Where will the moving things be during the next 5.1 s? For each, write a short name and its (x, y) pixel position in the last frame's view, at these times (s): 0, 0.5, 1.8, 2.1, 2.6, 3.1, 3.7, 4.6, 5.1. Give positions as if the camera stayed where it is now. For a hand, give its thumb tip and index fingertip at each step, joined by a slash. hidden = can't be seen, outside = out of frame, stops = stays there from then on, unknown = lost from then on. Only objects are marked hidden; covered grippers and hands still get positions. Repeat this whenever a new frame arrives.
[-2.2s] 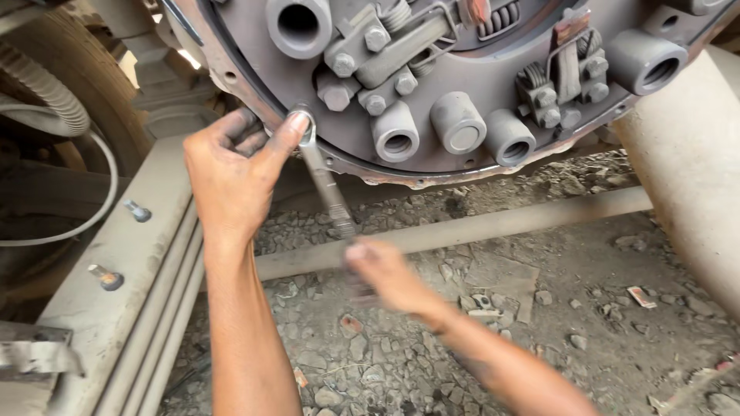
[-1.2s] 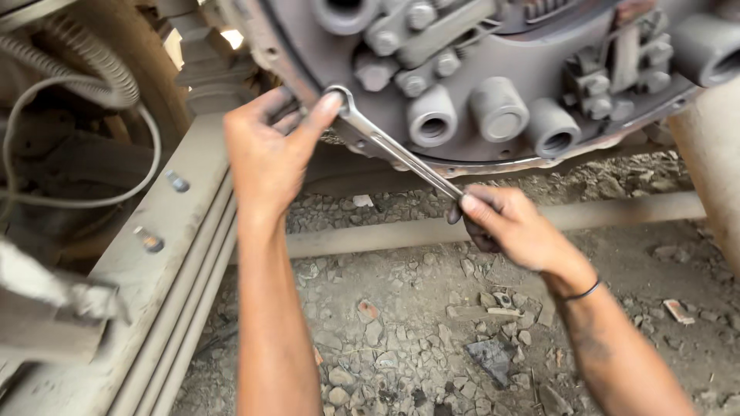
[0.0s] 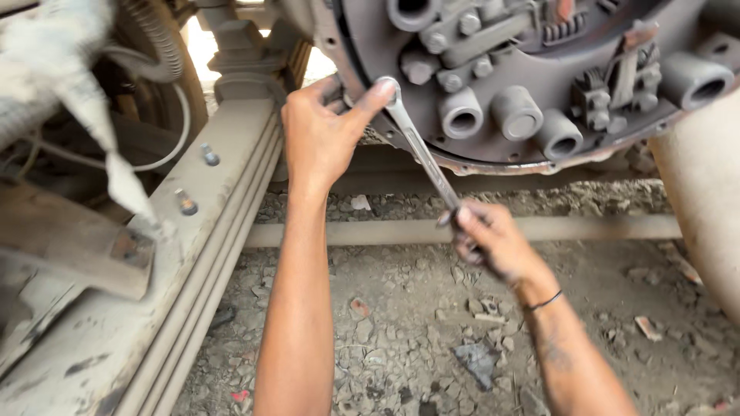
silver ring wrench: (425, 159) (352, 160) (358, 173) (413, 163) (337, 160) (423, 141) (260, 206) (382, 172) (359, 165)
steel hex bolt: (387, 90) hidden (372, 96) (372, 94) (372, 91) (372, 88) (374, 85) (377, 79) (373, 86)
left hand: (385, 88)/(368, 83) (382, 83)/(360, 86) (370, 97)/(355, 90) (377, 89)/(361, 81) (374, 81)/(356, 84) (378, 85)/(361, 74) (378, 81)/(361, 78) (387, 92)/(365, 85) (376, 81)/(358, 77)
right hand: (460, 219)/(446, 231) (321, 206)/(313, 213) (348, 222)/(339, 229) (442, 218)/(432, 231) (311, 205)/(299, 211) (473, 187)/(474, 213) (279, 200)/(266, 196) (376, 218)/(361, 220) (342, 206)/(334, 206)

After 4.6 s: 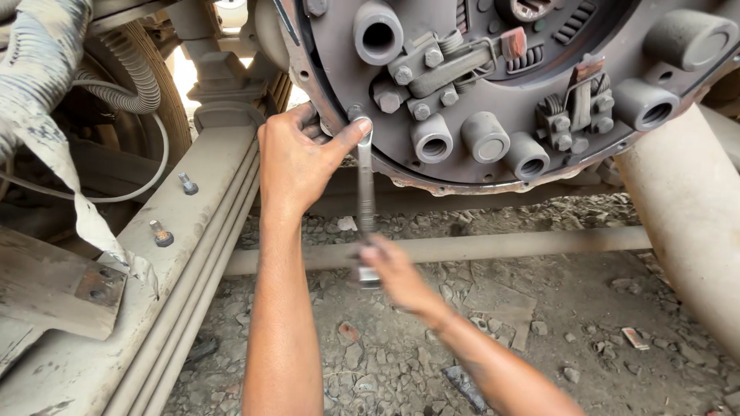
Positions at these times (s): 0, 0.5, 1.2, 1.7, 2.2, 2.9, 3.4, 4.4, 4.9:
silver ring wrench: (367, 199) (343, 193) (353, 194) (402, 181) (451, 182) (434, 210) (439, 206) (488, 223) (479, 203)
left hand: (364, 125)/(344, 118) (353, 115)/(336, 111) (364, 117)/(347, 108) (359, 117)/(340, 116) (350, 127)/(312, 103) (329, 102)/(319, 132) (343, 127)/(316, 124) (333, 119)/(307, 140) (337, 114)/(308, 140)
right hand: (362, 245)/(348, 247) (328, 234)/(321, 234) (345, 249)/(339, 247) (416, 226)/(422, 225) (483, 234)/(472, 237) (485, 257)/(471, 253) (489, 258)/(474, 254) (471, 245)/(447, 241) (467, 210)/(434, 206)

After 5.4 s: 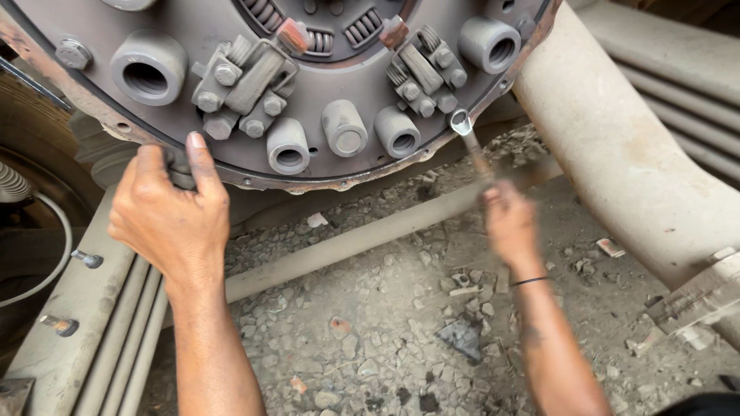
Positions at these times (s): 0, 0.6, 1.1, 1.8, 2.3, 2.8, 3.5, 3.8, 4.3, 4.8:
silver ring wrench: (482, 165) (491, 151) (397, 182) (426, 188) (494, 136) (423, 183) (511, 146) (446, 259) (455, 202) (496, 115)
steel hex bolt: (199, 145) (199, 145) (199, 145) (199, 145) (199, 145) (199, 145) (201, 144) (202, 144) (205, 141) (213, 139)
left hand: (193, 147)/(174, 174) (175, 148)/(158, 169) (136, 146)/(142, 181) (197, 154)/(160, 149) (209, 153)/(183, 161) (214, 152)/(177, 161) (213, 131)/(194, 161) (222, 140)/(189, 148) (218, 128)/(207, 162) (234, 122)/(214, 151)
right hand: (484, 187)/(485, 195) (486, 151)/(477, 157) (449, 146)/(432, 144) (465, 147)/(444, 150) (486, 134)/(482, 133) (459, 148)/(440, 149) (498, 136)/(496, 129) (453, 211)/(445, 221) (498, 151)/(483, 164) (467, 105)/(489, 113)

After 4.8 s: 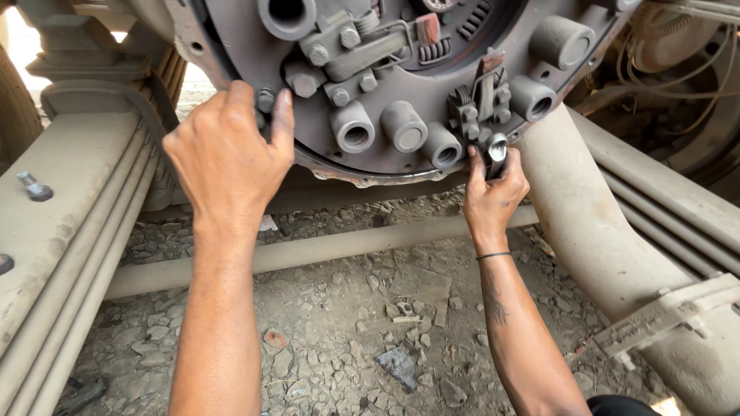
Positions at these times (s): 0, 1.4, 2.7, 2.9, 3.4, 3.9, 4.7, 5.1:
silver ring wrench: (495, 162) (486, 163) (388, 243) (363, 245) (373, 239) (313, 262) (333, 247) (342, 240)
steel hex bolt: (266, 101) (252, 101) (85, 116) (4, 149) hidden hidden hidden outside
steel hex bolt: hidden hidden (371, 206) (338, 214) (347, 211) (269, 238) (97, 219) (1, 209)
left hand: (282, 93)/(247, 115) (263, 88)/(236, 105) (57, 115)/(43, 106) (0, 153)/outside outside (261, 246)/(251, 225) outside outside
right hand: (474, 147)/(489, 160) (466, 155)/(481, 159) (374, 219)/(384, 208) (344, 227)/(355, 215) (354, 223)/(364, 210) (279, 254)/(285, 231) (306, 237)/(312, 230) (320, 234)/(316, 227)

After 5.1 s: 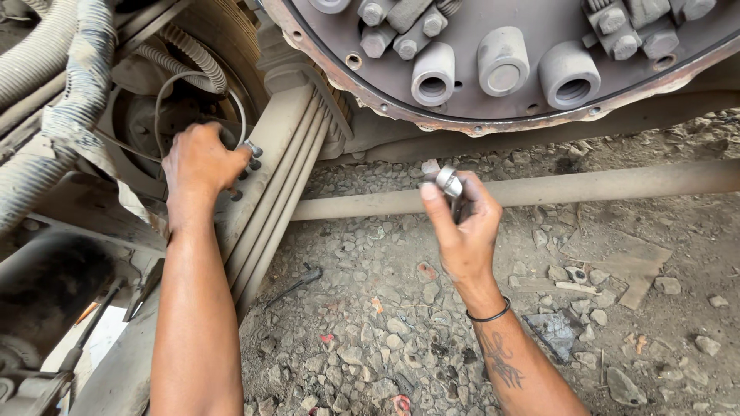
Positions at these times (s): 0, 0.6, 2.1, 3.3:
silver ring wrench: (453, 194) (447, 187) (458, 184) (466, 182)
left hand: (245, 148)/(223, 142) outside outside (217, 145)/(203, 128)
right hand: (427, 187)/(429, 179) (459, 179)/(438, 182) (474, 177)/(450, 183) (484, 174)/(460, 183)

